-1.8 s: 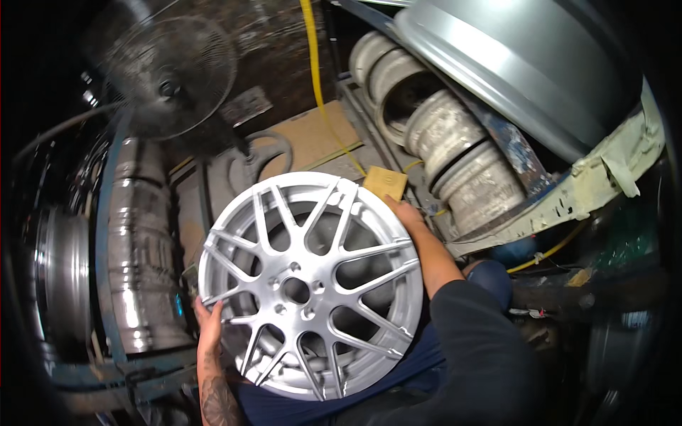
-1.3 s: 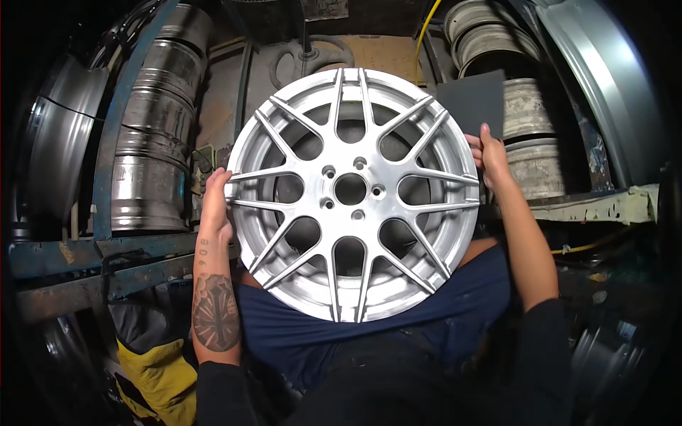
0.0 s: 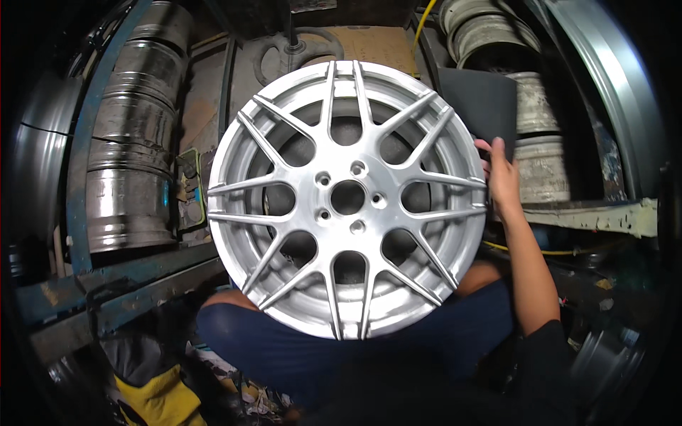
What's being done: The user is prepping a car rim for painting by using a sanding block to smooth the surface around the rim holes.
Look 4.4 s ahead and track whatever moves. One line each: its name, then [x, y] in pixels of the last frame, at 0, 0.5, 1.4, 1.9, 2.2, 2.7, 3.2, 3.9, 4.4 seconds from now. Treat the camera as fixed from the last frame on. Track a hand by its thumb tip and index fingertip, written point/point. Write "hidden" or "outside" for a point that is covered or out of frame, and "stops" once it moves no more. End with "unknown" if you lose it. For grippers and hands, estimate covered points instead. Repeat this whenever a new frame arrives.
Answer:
dark sandpaper sheet with tan backing: [480, 110] [504, 90] [461, 119] [440, 219] [391, 237] [324, 296] [231, 244] [234, 248] [312, 273]
left hand: [286, 344]/[293, 342] [274, 316]/[282, 318] [266, 345]/[275, 347] [188, 381]/[201, 391] [327, 288]/[314, 223] [293, 218]/[299, 221] [140, 225]/[156, 208] [162, 245]/[181, 224] [266, 257]/[274, 254]
right hand: [499, 138]/[478, 142] [514, 121]/[493, 137] [486, 155]/[479, 172] [486, 200]/[480, 212] [434, 208]/[422, 202] [394, 253]/[403, 223] [340, 309]/[328, 315] [340, 358]/[340, 349] [400, 379]/[387, 353]

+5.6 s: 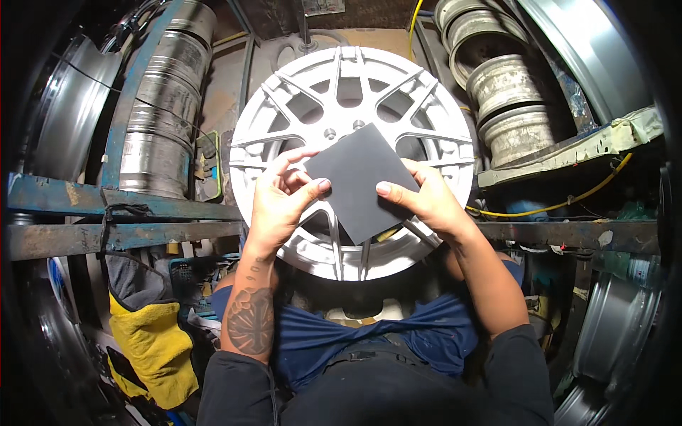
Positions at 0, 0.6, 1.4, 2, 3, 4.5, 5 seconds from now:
dark sandpaper sheet with tan backing: [361, 181] [357, 191] [351, 200] [355, 185] [355, 234] [342, 223] [347, 218]
left hand: [329, 185]/[317, 150] [327, 182]/[316, 155] [320, 184]/[309, 155] [315, 175]/[303, 154] [335, 191]/[336, 191] [330, 184]/[331, 180] [332, 184]/[330, 184]
right hand: [379, 185]/[373, 174] [382, 157]/[375, 154] [378, 161]/[375, 172] [385, 169]/[388, 181] [357, 211]/[363, 203] unknown

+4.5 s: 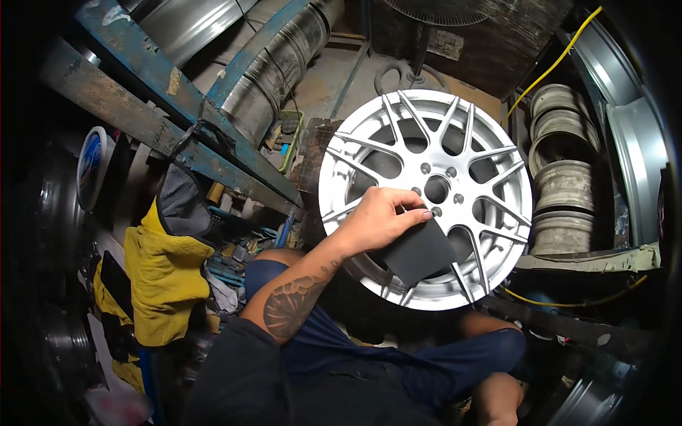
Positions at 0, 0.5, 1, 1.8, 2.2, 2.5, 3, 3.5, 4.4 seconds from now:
dark sandpaper sheet with tan backing: [418, 248] [424, 246] [415, 250] [424, 259] [419, 258] [419, 264] [424, 206] [443, 273] [414, 170]
left hand: [425, 212]/[423, 209] [426, 212]/[421, 212] [412, 216]/[408, 214] [430, 218]/[431, 218] [421, 217]/[424, 216] [420, 221]/[419, 220] [390, 190]/[391, 173] [427, 262]/[434, 248] [420, 180]/[413, 170]

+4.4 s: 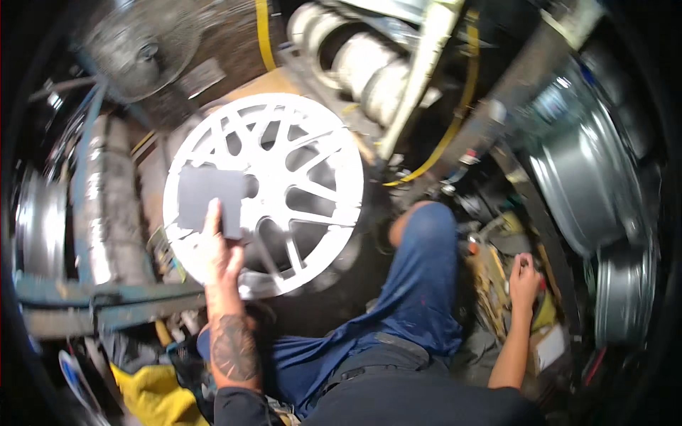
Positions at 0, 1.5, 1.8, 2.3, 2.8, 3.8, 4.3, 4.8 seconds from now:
dark sandpaper sheet with tan backing: [210, 200] [205, 215] [202, 220] [205, 221] [215, 222] [291, 245] [284, 183] [286, 212]
dark sandpaper offcut: hidden hidden hidden hidden hidden hidden [267, 201] [235, 372]
small thin cutting blade: [524, 262] [257, 184] [251, 190] [257, 200] [267, 197] hidden hidden hidden
left hand: [215, 203]/[214, 199] [206, 216]/[215, 205] [203, 222]/[212, 212] [212, 224]/[207, 217] [226, 226]/[223, 219] [295, 252]/[285, 235] [268, 223]/[270, 222] [236, 378]/[232, 371]
right hand: [517, 259]/[519, 257] [269, 193]/[248, 178] [267, 196]/[245, 179] [281, 198]/[242, 190] [291, 201]/[243, 188] [294, 118]/[282, 115] [293, 147]/[298, 144] [280, 189]/[286, 185]

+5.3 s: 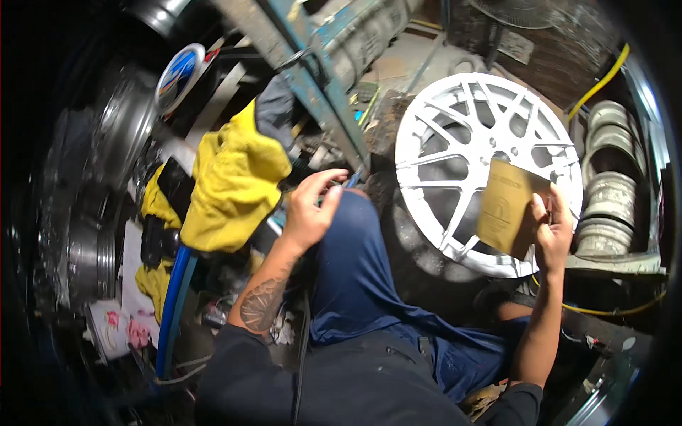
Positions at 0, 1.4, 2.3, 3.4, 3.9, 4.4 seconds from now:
dark sandpaper sheet with tan backing: [511, 209] [485, 194] [491, 220] [488, 195] [478, 210] [479, 216]
small thin cutting blade: hidden [522, 189] [527, 205] [518, 205] [505, 221] [498, 222]
left hand: [337, 189]/[339, 171] [475, 187]/[475, 154] [485, 205]/[492, 178] [481, 180]/[483, 163] [484, 176]/[482, 162] [488, 184]/[485, 184]
right hand: [533, 200]/[540, 182] [507, 201]/[519, 177] [513, 192]/[508, 196] [501, 198]/[504, 206] [492, 213]/[497, 215] [493, 221]/[494, 217]

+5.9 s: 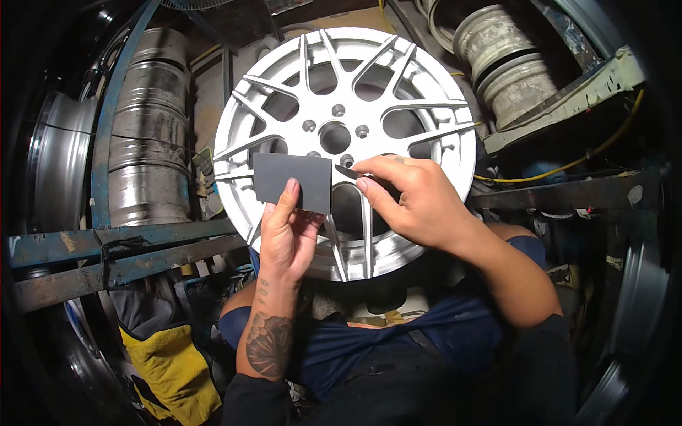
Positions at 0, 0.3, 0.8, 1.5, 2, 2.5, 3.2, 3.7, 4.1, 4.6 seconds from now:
dark sandpaper sheet with tan backing: [293, 182] [297, 183] [300, 185] [296, 186] [296, 196] [299, 198] [309, 201] [317, 205] [323, 207] [337, 210]
small thin cutting blade: [348, 173] [351, 179] [358, 184] [353, 194] [360, 195] [357, 198] [364, 206] [372, 214] [376, 215] hidden
left hand: [288, 179]/[293, 170] [295, 181]/[301, 173] [306, 183]/[304, 175] [303, 187]/[301, 179] [307, 199]/[306, 191] [312, 205]/[312, 194] [325, 211]/[323, 204] [335, 215]/[334, 205] [338, 219]/[335, 208] [350, 221]/[347, 212]
right hand: [366, 184]/[363, 169] [366, 186]/[360, 170] [370, 190]/[364, 177] [368, 189]/[342, 170] [385, 193]/[342, 181] [387, 198]/[343, 185] [370, 201]/[369, 197] [371, 203]/[375, 198] [376, 204]/[376, 200] [368, 195]/[367, 191]

